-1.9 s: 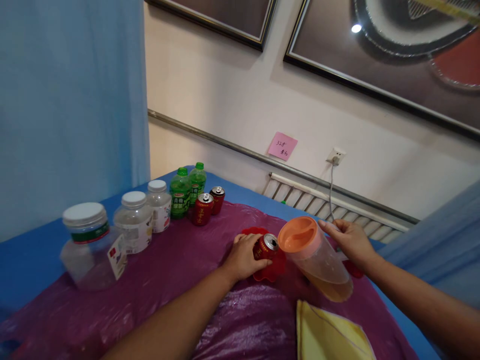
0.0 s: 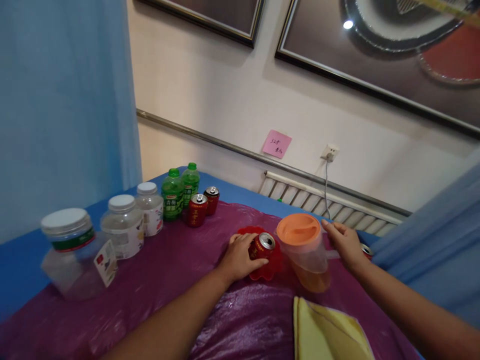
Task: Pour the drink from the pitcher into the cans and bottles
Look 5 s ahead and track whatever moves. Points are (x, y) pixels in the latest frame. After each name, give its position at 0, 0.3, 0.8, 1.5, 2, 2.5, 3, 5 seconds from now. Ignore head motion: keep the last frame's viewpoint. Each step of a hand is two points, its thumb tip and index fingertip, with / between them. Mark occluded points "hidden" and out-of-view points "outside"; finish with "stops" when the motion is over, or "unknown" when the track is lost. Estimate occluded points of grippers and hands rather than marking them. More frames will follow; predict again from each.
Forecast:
clear pitcher with orange lid: (305, 252) (311, 247) (321, 252) (328, 248) stops
red drink can: (262, 247) (262, 245) (262, 244) (270, 249) (273, 254) (304, 257) (384, 279) (378, 272)
left hand: (266, 263)/(262, 237) (265, 259)/(262, 235) (264, 257)/(259, 234) (269, 261)/(266, 238) (273, 266)/(272, 241) (270, 268)/(268, 229) (263, 248)/(264, 233) (250, 253)/(255, 242)
right hand: (323, 222)/(333, 239) (343, 228)/(343, 243) (371, 253)/(360, 256) (265, 265)/(273, 240) (266, 266)/(278, 241) (291, 269)/(301, 246) (379, 273)/(389, 277) (189, 221)/(194, 205)

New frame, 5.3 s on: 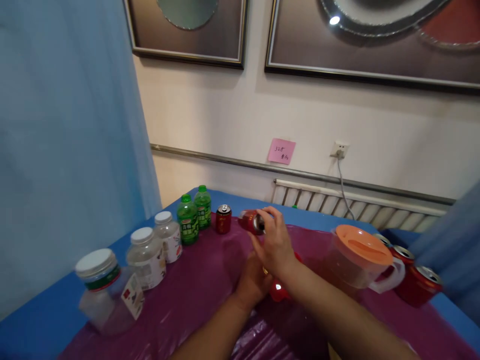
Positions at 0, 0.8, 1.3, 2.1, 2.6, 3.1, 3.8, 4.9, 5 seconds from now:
clear pitcher with orange lid: (355, 260) (355, 260) (355, 260) (355, 260) (350, 258) (347, 256) (342, 253) (339, 255) (338, 255)
red drink can: (251, 222) (289, 260) (286, 257) (278, 253) (279, 254) (282, 256) (284, 258) stops
left hand: (275, 263)/(276, 255) (288, 274)/(283, 248) (287, 272)/(281, 246) (284, 267)/(276, 243) (284, 268)/(276, 244) (285, 273)/(278, 249) (287, 279)/(281, 254) (288, 283)/(281, 257) (288, 283)/(281, 256)
right hand: (252, 233)/(253, 211) (288, 271)/(301, 240) (287, 267)/(301, 241) (355, 275)/(370, 248) unknown

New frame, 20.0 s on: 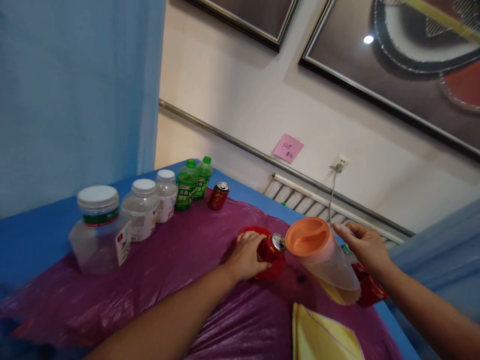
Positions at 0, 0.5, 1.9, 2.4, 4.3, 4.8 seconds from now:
red drink can: (271, 249) (272, 249) (273, 249) (272, 249) (272, 248) (267, 240)
left hand: (270, 269)/(270, 242) (271, 269)/(269, 242) (270, 270)/(269, 242) (271, 269)/(270, 243) (269, 266)/(269, 241) (268, 255)/(265, 232)
right hand: (334, 225)/(351, 243) (333, 226)/(350, 243) (333, 227)/(351, 244) (333, 228)/(350, 244) (340, 228)/(349, 248) (359, 245)/(355, 259)

